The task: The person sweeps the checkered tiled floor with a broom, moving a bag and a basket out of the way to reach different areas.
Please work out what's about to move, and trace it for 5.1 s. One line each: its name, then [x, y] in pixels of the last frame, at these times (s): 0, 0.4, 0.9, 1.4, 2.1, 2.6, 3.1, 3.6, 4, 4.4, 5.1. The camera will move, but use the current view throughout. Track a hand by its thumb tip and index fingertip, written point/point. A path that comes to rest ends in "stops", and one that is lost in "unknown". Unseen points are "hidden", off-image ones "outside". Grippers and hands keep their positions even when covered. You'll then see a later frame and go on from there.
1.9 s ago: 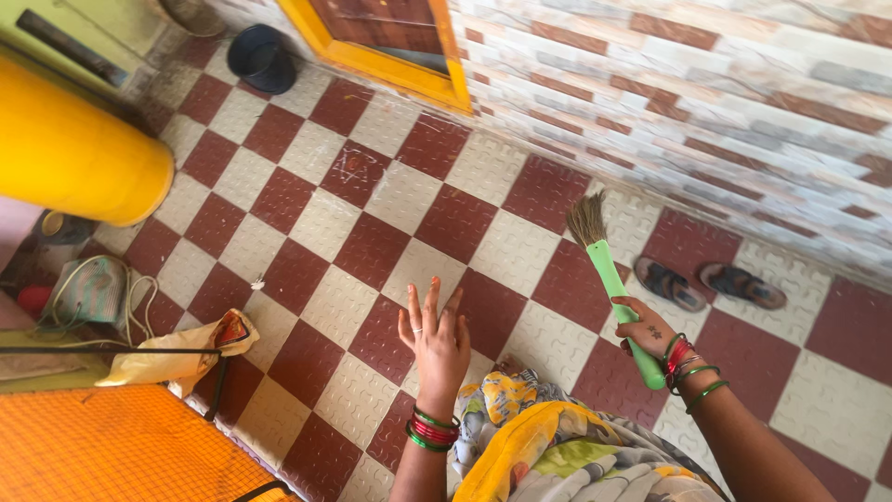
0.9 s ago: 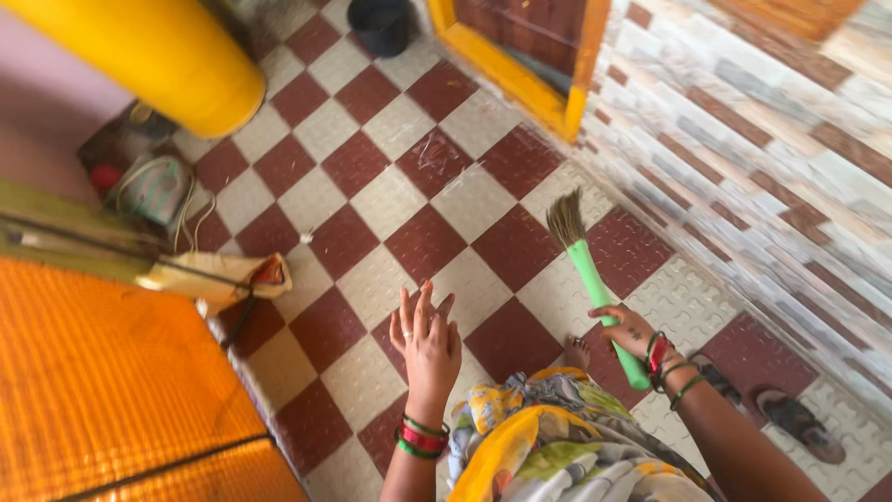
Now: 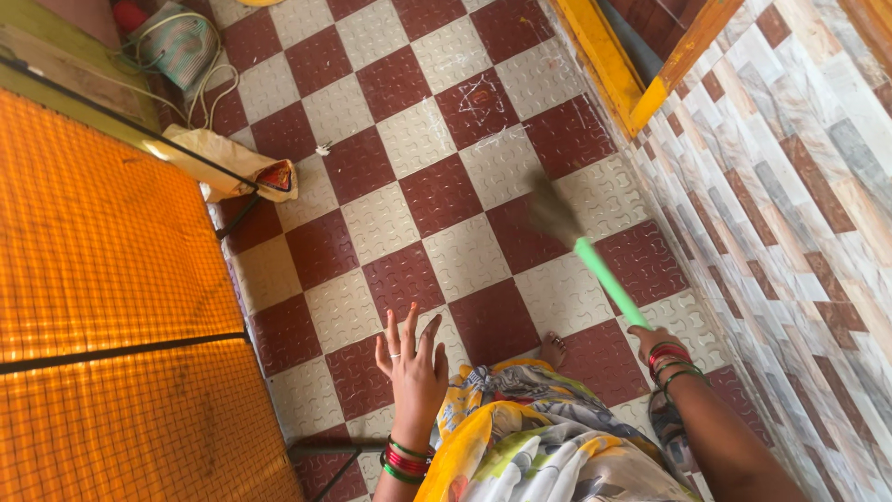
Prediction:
green-handled grass broom: [592, 262] [597, 274] [643, 246] [560, 217] [494, 169] [538, 115] [535, 33] [466, 72] [555, 1] [456, 56] [488, 21]
left hand: [441, 347]/[437, 318] [449, 345]/[445, 317] [450, 348]/[443, 321] [419, 333]/[413, 304] [345, 216]/[335, 195] [341, 154]/[331, 132] [354, 61]/[346, 40] [364, 38]/[355, 18] [358, 46]/[349, 28] [352, 45]/[342, 30] [350, 20]/[340, 3]
right hand: [647, 352]/[631, 329] [629, 330]/[622, 323] [636, 306]/[632, 297] [608, 273]/[619, 290] [561, 215]/[542, 205] [554, 155]/[546, 153] [570, 85]/[568, 85] [543, 89]/[525, 94] [565, 48]/[559, 46] [528, 74]/[507, 79] [528, 59]/[517, 58]

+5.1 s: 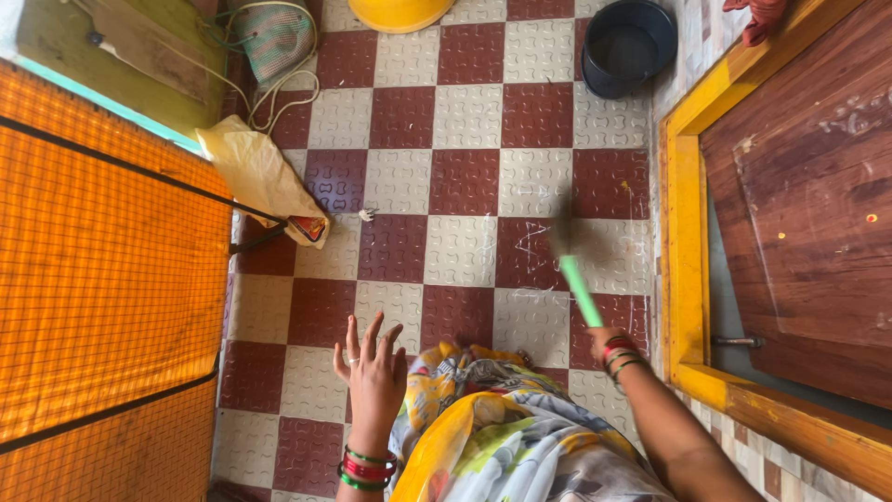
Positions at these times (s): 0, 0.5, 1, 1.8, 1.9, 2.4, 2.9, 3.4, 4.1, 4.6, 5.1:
green-handled grass broom: [571, 271] [617, 212] [540, 173] [522, 137] [534, 128] [635, 100] [632, 101] [562, 122] [596, 105] [604, 52] [585, 26]
left hand: [401, 348]/[399, 325] [423, 231]/[424, 206] [391, 160]/[389, 136] [388, 129]/[381, 105] [396, 116]/[390, 92] [413, 91]/[406, 69] [424, 97]/[418, 76] [433, 86]/[429, 59] [531, 36]/[532, 9] outside outside
right hand: [591, 346]/[582, 328] [627, 298]/[622, 278] [597, 247]/[578, 234] [591, 185]/[573, 183] [612, 180]/[593, 178] [665, 151]/[655, 147] [646, 152]/[639, 145] [649, 173]/[619, 172] [651, 161]/[630, 146] [653, 92]/[635, 94] [653, 66]/[633, 63]

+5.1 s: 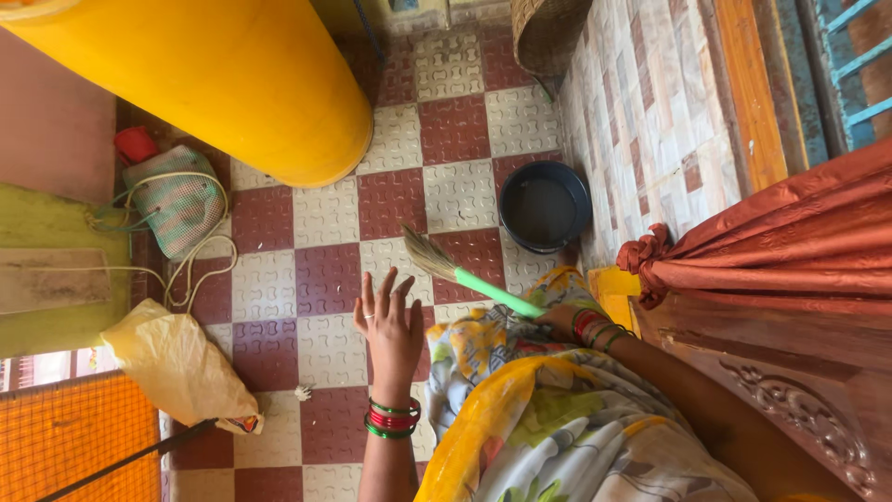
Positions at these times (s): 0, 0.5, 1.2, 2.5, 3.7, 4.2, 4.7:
green-handled grass broom: [475, 283] [486, 280] [558, 301] [584, 390] [544, 480] [601, 473] [458, 489]
left hand: [415, 300]/[410, 278] [424, 298]/[419, 275] [439, 362]/[431, 339] outside outside outside outside
right hand: [549, 335]/[530, 326] [565, 334]/[547, 325] [650, 356]/[640, 345] [628, 453]/[620, 442] outside outside outside

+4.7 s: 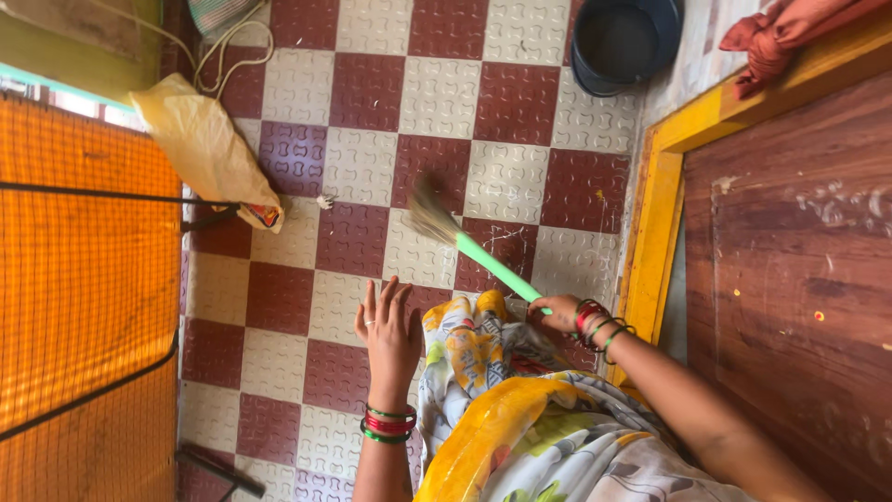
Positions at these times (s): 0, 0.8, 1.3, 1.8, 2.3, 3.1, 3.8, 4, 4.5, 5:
green-handled grass broom: [481, 257] [577, 204] [590, 228] [509, 197] [397, 167] [193, 65] [60, 67] [7, 53] outside outside
left hand: [414, 312]/[408, 288] [421, 314]/[407, 288] [485, 344]/[463, 324] [497, 332]/[474, 314] [443, 182]/[399, 157] [209, 28]/[190, 26] [71, 42]/[41, 34] [27, 26]/outside outside outside
right hand: [544, 323]/[530, 314] [614, 266]/[608, 264] [720, 200]/[693, 200] [580, 222]/[562, 226] [405, 136]/[428, 162] outside outside/[97, 11] [79, 4]/[81, 18] outside/[39, 8] [82, 1]/[90, 15]

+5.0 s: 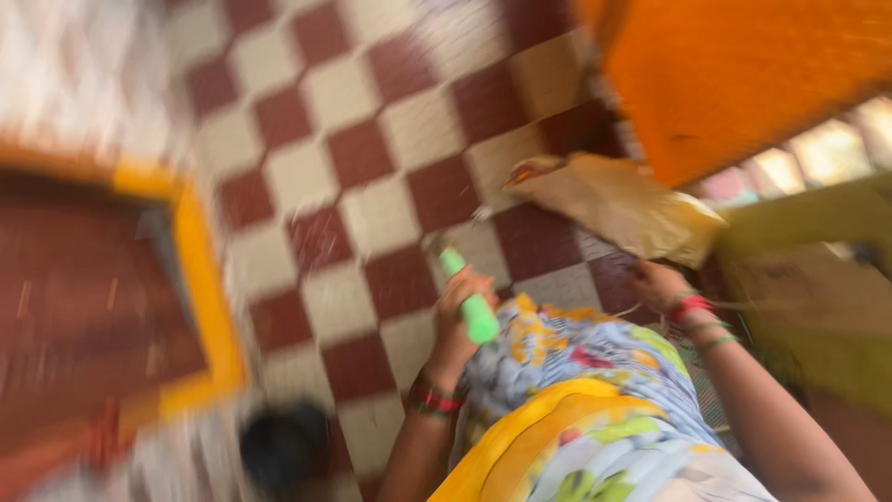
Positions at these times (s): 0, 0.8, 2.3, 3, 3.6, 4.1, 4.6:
green-handled grass broom: [461, 283] [458, 362] [467, 296] [484, 417] outside outside outside
pale yellow plastic bag: [620, 205] [620, 205] [599, 234] [487, 263] [393, 334] outside outside
left hand: [490, 303]/[486, 304] [517, 355]/[509, 353] [531, 296]/[533, 291] [537, 398]/[537, 404] outside outside outside
right hand: [627, 280]/[630, 271] [599, 226]/[588, 212] [596, 250]/[592, 244] [500, 259]/[493, 260] [423, 403]/[409, 410] outside outside

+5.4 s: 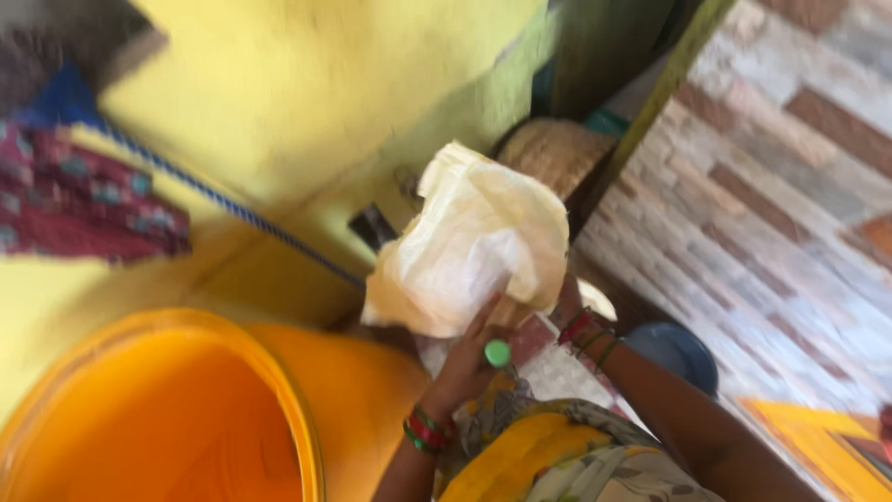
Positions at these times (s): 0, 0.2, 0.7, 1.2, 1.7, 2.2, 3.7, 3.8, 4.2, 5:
green-handled grass broom: [496, 354] [457, 269] [441, 123] [459, 86] [466, 80] [469, 90] [460, 74] [458, 75] [458, 72] [471, 76]
pale yellow plastic bag: [474, 244] [487, 181] [549, 141] [560, 101] [528, 136] [527, 146] [533, 152] [530, 154] [531, 146] outside
left hand: [502, 360]/[510, 336] [476, 283]/[475, 262] [456, 133]/[455, 115] [469, 96]/[471, 79] [478, 94]/[481, 77] [479, 102]/[481, 85] [472, 87]/[476, 73] [472, 87]/[474, 73] [470, 87]/[473, 70] [481, 87]/[483, 74]
right hand: [519, 288]/[521, 264] [549, 186]/[567, 182] [579, 85]/[588, 94] [587, 71]/[598, 76] [554, 116]/[561, 120] [562, 117]/[565, 121] [577, 134]/[578, 138] [575, 134]/[577, 137] [564, 121]/[567, 126] outside

